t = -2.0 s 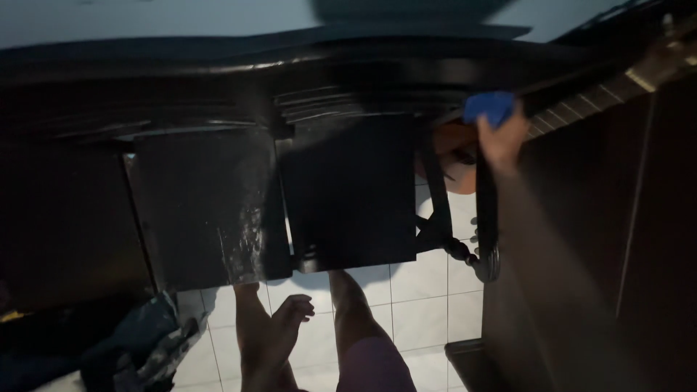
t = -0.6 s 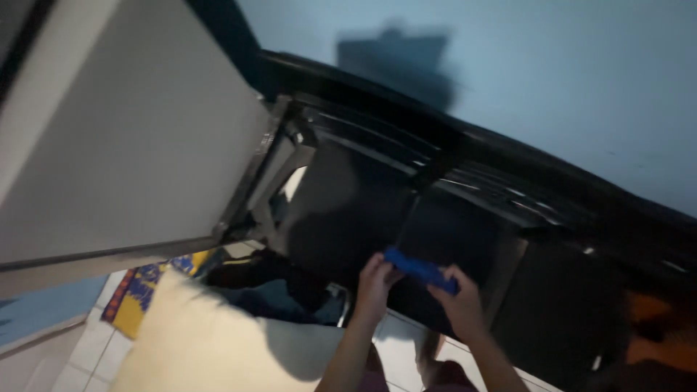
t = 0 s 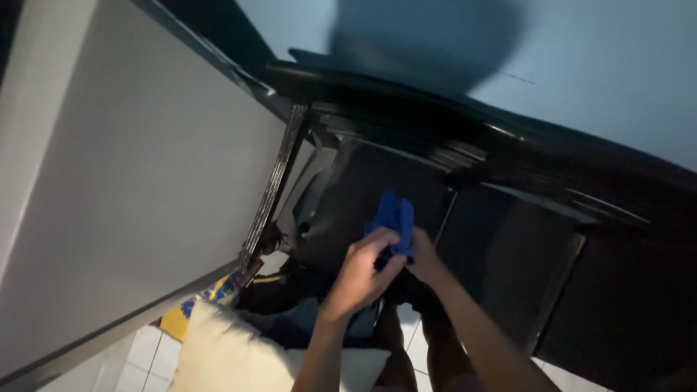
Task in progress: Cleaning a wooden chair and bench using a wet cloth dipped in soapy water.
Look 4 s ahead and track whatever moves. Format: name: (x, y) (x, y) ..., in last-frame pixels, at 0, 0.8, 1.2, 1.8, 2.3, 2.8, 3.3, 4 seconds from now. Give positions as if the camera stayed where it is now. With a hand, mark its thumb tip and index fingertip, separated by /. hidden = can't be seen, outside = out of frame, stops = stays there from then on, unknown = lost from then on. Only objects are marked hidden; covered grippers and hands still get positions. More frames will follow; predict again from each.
blue cleaning cloth: (393, 221) (314, 103) (431, 151) (451, 158) (436, 137) (419, 130) (349, 118) (384, 135)
left hand: (402, 254)/(398, 240) (330, 304)/(328, 292) (326, 308)/(327, 298) (329, 324)/(329, 311) (327, 328)/(329, 318) (319, 333)/(320, 319) (326, 326)/(328, 314) (328, 328)/(328, 316)
right hand: (397, 242)/(389, 232) (314, 119)/(324, 105) (402, 155)/(430, 135) (450, 162)/(448, 165) (435, 135)/(429, 128) (451, 124)/(431, 110) (372, 127)/(369, 118) (405, 135)/(394, 128)

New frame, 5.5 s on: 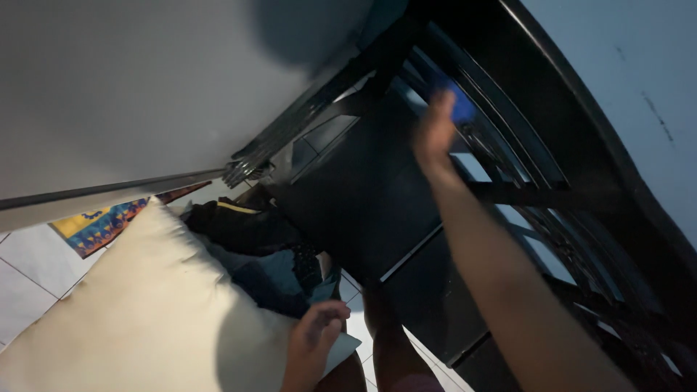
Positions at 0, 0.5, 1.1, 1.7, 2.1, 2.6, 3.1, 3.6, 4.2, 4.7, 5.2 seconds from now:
blue cleaning cloth: (456, 102) (508, 171) (449, 135) (455, 224) (483, 174) (428, 107) (408, 73) (426, 98) (423, 96) (448, 117) (445, 128)
left hand: (337, 319)/(342, 308) (346, 317)/(350, 304) (368, 273)/(374, 263) (440, 219)/(449, 208) (459, 155)/(469, 152) (419, 106)/(425, 102) (414, 84)/(416, 62) (417, 99)/(426, 85) (417, 81)/(418, 71) (449, 126)/(450, 131) (446, 138)/(442, 136)
right hand: (473, 149)/(487, 134) (486, 184)/(520, 174) (456, 163)/(449, 171) (494, 290)/(494, 261) (624, 179)/(647, 135) (620, 184)/(644, 137) (624, 187)/(645, 143) (627, 187)/(650, 145) (630, 186)/(656, 143) (632, 184)/(662, 141) (630, 180)/(658, 139)

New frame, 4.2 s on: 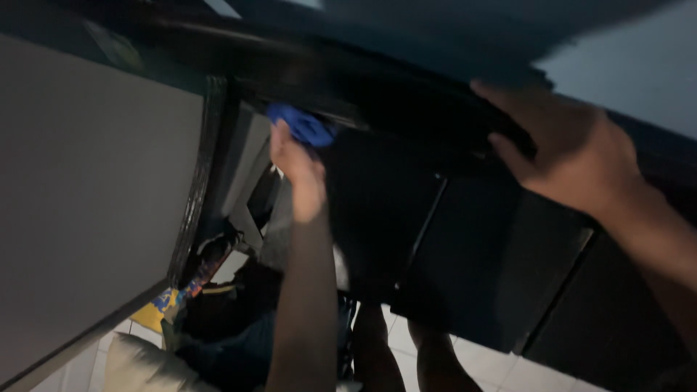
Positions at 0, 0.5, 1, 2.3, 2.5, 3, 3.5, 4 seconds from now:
blue cleaning cloth: (302, 125) (333, 133) (349, 138) (390, 151) (414, 172) (433, 158) (423, 150) (414, 144)
left hand: (283, 117)/(285, 105) (339, 140)/(343, 144) (351, 148)/(352, 145) (385, 153)/(391, 155) (410, 178)/(414, 169) (458, 169)/(452, 166) (431, 162)/(426, 160) (420, 154)/(419, 148)
right hand: (494, 141)/(484, 89) (494, 138)/(485, 85) (490, 135)/(482, 85) (496, 132)/(485, 72) (498, 130)/(490, 70) (503, 123)/(500, 66) (503, 126)/(499, 67) (503, 131)/(500, 73)

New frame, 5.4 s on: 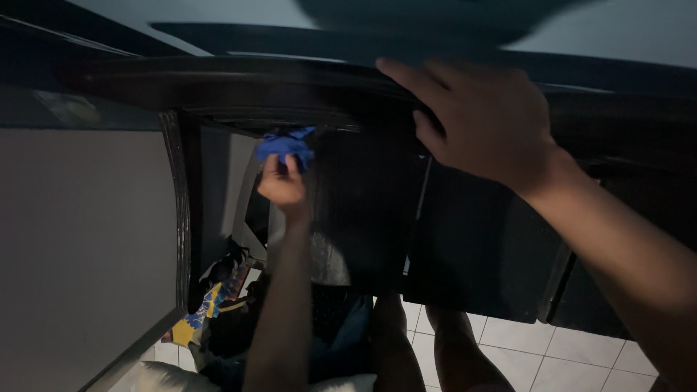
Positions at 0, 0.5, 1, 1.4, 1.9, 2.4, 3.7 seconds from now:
blue cleaning cloth: (285, 148) (312, 135) (305, 132) (317, 139) (311, 161) (281, 128) (292, 129)
left hand: (291, 153)/(289, 148) (324, 142)/(301, 123) (303, 127)/(274, 129) (308, 128)/(306, 129) (299, 152)/(296, 152) (279, 120)/(284, 129) (320, 138)/(309, 130)
right hand: (415, 116)/(388, 67) (412, 116)/(388, 65) (417, 114)/(394, 62) (416, 113)/(391, 63) (416, 113)/(392, 65) (412, 107)/(390, 61) (406, 103)/(382, 60)

